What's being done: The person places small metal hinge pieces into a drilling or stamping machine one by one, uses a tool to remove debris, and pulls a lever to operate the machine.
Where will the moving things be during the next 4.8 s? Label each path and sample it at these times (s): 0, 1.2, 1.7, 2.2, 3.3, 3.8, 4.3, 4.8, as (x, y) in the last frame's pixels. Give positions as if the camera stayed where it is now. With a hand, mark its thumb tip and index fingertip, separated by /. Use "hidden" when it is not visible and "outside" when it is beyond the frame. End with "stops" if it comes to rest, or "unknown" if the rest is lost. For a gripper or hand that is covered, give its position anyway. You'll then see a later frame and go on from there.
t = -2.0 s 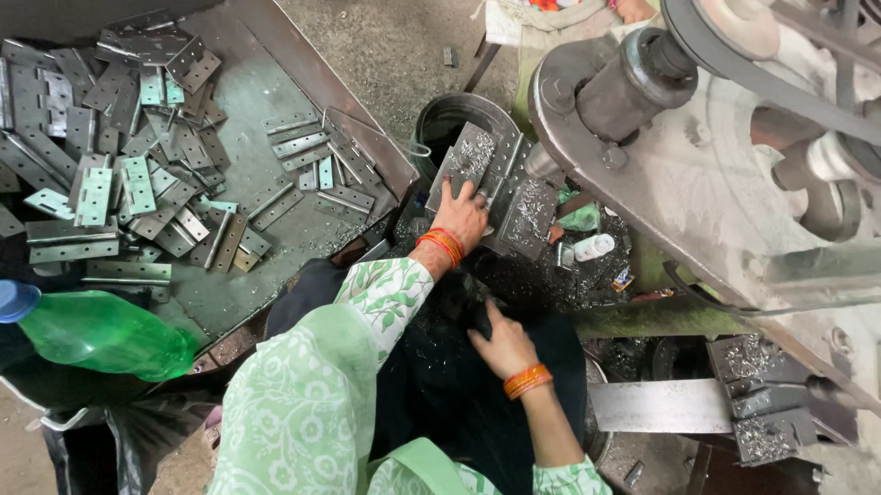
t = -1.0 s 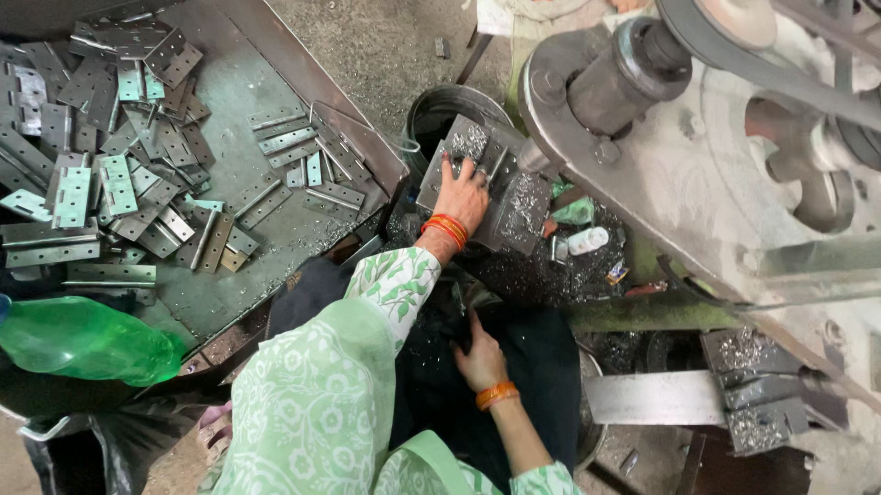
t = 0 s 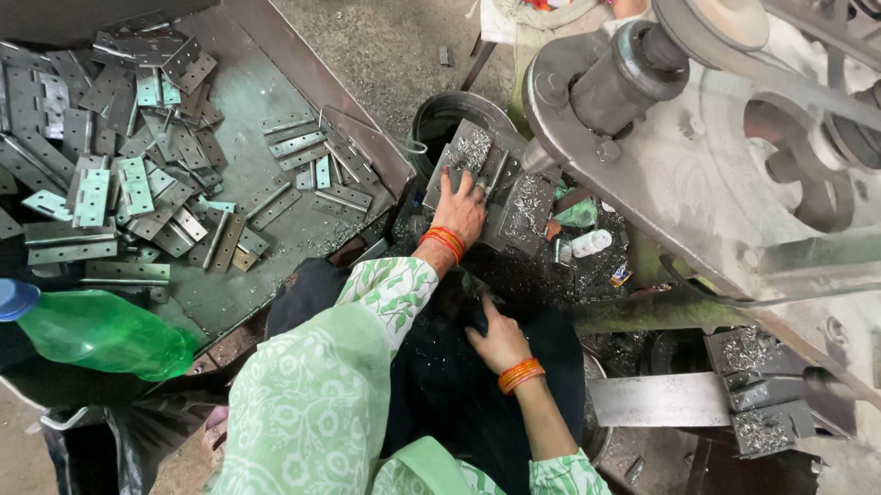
steel hinge: (496, 176) (499, 169) (475, 228) (500, 214) (483, 195) (491, 186) (496, 177) (497, 174)
left hand: (478, 214)/(478, 201) (484, 209)/(480, 199) (456, 260)/(456, 244) (462, 212)/(460, 213) (469, 225)/(470, 213) (475, 218)/(473, 210) (483, 208)/(480, 202) (480, 219)/(478, 209)
right hand: (469, 332)/(487, 291) (466, 334)/(485, 297) (462, 327)/(482, 290) (512, 252)/(519, 235) (462, 339)/(484, 300) (468, 334)/(486, 297) (466, 339)/(487, 300) (453, 352)/(477, 311)

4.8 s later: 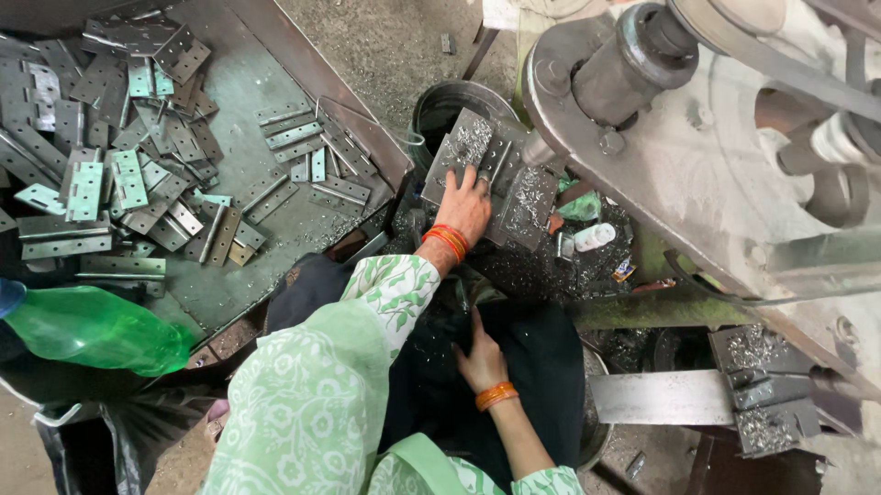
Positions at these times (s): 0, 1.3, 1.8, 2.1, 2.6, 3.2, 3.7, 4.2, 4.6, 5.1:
bent metal lever with dark grip: (465, 305) (461, 269) (461, 268) (462, 270) (478, 288) (476, 286) (464, 294) (468, 298) (465, 299) (474, 286)
dark steel hinge: (215, 234) (234, 238) (246, 227) (254, 217) (490, 193) (490, 175) (492, 174) (495, 174) stops
left hand: (480, 211)/(478, 201) (266, 244)/(252, 230) (279, 247)/(267, 222) (259, 225)/(247, 210) (480, 245)/(491, 222) (475, 222)/(481, 211) (472, 216)/(474, 199) (476, 206)/(477, 197) (479, 206)/(479, 197) (473, 209)/(472, 200)
right hand: (455, 346)/(479, 305) (480, 316)/(494, 279) (478, 315)/(492, 278) (474, 316)/(486, 276) (471, 318)/(486, 281) (466, 320)/(483, 280) (456, 341)/(479, 297) (461, 340)/(484, 300) (458, 338)/(478, 298) (468, 325)/(487, 289)

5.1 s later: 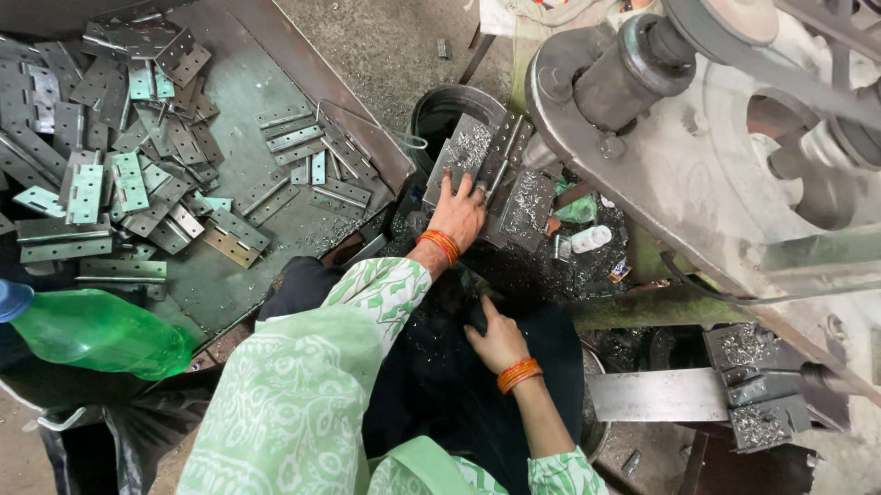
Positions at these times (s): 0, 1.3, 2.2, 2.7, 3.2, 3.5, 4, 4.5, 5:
dark steel hinge: (496, 176) (503, 165) (505, 157) (482, 208) (477, 227) (504, 220) (481, 207) (483, 194) (484, 189)
left hand: (473, 217)/(472, 208) (489, 200)/(487, 191) (483, 196)/(487, 182) (464, 249)/(457, 239) (466, 239)/(475, 219) (482, 207)/(482, 196) (464, 222)/(467, 203) (469, 223)/(468, 214) (473, 223)/(470, 213)
right hand: (467, 332)/(486, 296) (461, 338)/(479, 297) (453, 350)/(475, 308) (464, 323)/(482, 286) (464, 316)/(484, 287) (519, 244)/(529, 233) (486, 247)/(487, 227) (461, 336)/(483, 298) (462, 336)/(482, 298)

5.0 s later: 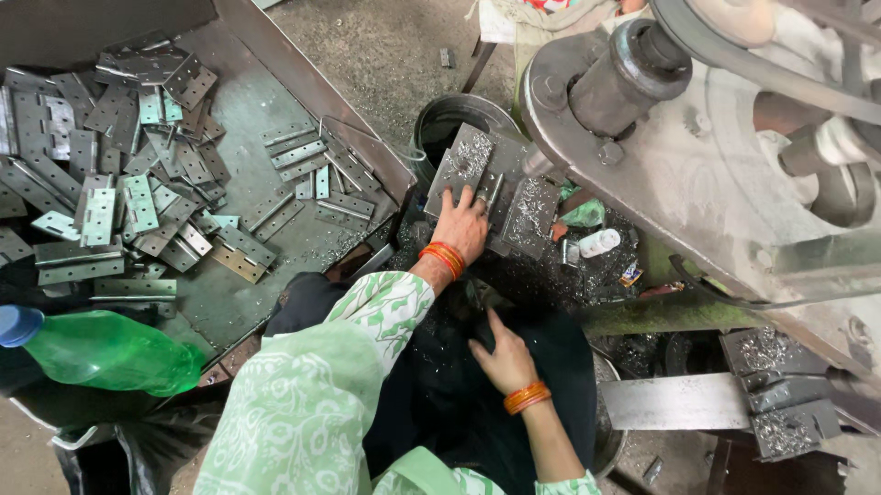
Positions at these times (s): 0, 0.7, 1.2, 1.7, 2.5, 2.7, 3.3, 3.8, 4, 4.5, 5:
bent metal lever with dark grip: (480, 302) (479, 298) (482, 300) (475, 309) (459, 273) (459, 272) (463, 275) (485, 290) (483, 289) (467, 312) (463, 307)
dark steel hinge: (489, 194) (499, 171) (502, 168) (507, 158) (505, 161) (505, 161) (505, 161) (505, 161) hidden hidden hidden
brass-tinted steel hinge: (242, 254) (242, 254) (242, 254) (242, 254) (252, 251) (256, 241) (293, 186) (493, 201) (493, 191) (496, 192) (491, 176)
left hand: (479, 228)/(477, 218) (487, 200)/(484, 193) (485, 215)/(483, 206) (493, 199)/(492, 182) (284, 248)/(258, 232) (269, 246)/(236, 223) (307, 204)/(268, 169) (484, 244)/(495, 223) (471, 229)/(470, 215) (476, 229)/(476, 213) (479, 214)/(476, 205)
right hand: (473, 342)/(492, 303) (473, 335)/(491, 299) (475, 338)/(493, 299) (471, 346)/(491, 307) (489, 316)/(499, 286) (488, 315)/(498, 285) (482, 316)/(491, 287) (478, 324)/(491, 296) (475, 328)/(493, 288) (454, 359)/(478, 316) (454, 355)/(476, 311)

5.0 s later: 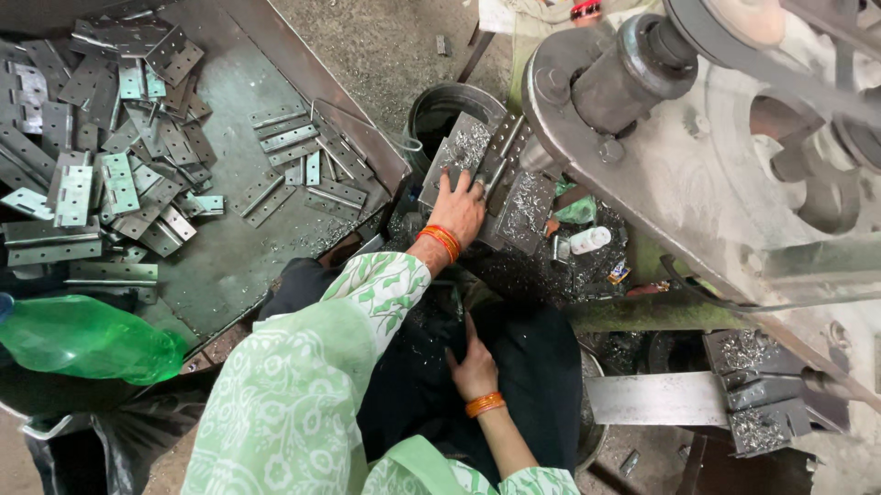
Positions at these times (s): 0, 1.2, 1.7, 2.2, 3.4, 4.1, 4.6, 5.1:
bent metal lever with dark grip: (457, 308) (456, 314) (472, 296) (470, 294) (474, 297) (462, 312) (467, 307) (472, 298)
brass-tinted steel hinge: (493, 179) (502, 167) (488, 200) (480, 224) (488, 199) (499, 184) (500, 172) (502, 161)
left hand: (477, 215)/(475, 206) (485, 205)/(485, 194) (471, 238)/(465, 229) (467, 249)/(471, 231) (474, 228)/(473, 219) (482, 214)/(483, 201) (487, 200)/(485, 191) (489, 204)/(485, 195)
right hand: (446, 356)/(470, 313) (447, 359)/(468, 318) (464, 333)/(479, 296) (462, 328)/(485, 291) (470, 336)/(493, 295) (454, 360)/(477, 312) (457, 351)/(477, 307) (469, 339)/(486, 299)

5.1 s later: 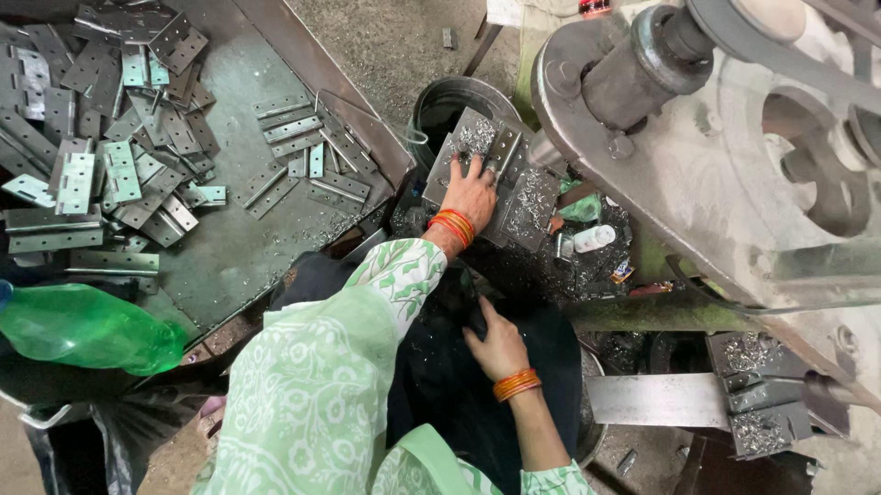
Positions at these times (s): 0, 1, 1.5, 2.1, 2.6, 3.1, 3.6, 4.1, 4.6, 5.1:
bent metal lever with dark grip: (471, 294) (470, 296) (472, 294) (462, 274) (457, 268) (459, 269) (454, 274) (470, 290) (462, 301) (474, 289)
grey steel hinge: (267, 190) (267, 190) (267, 190) (267, 190) (286, 189) (282, 244) (335, 180) (496, 194) (497, 188) (496, 183)
left hand: (489, 199)/(486, 190) (495, 190)/(490, 180) (495, 193)/(491, 179) (444, 146)/(438, 126) (276, 206)/(276, 185) (270, 260)/(251, 222) (329, 202)/(330, 168) (470, 235)/(472, 213) (481, 219)/(477, 207) (481, 226)/(476, 216)
right hand: (467, 335)/(485, 295) (463, 337)/(481, 295) (467, 336)/(485, 294) (480, 323)/(493, 287) (481, 320)/(492, 282) (479, 323)/(492, 284) (467, 327)/(481, 287) (464, 329)/(480, 290) (454, 342)/(476, 301) (468, 328)/(486, 286)

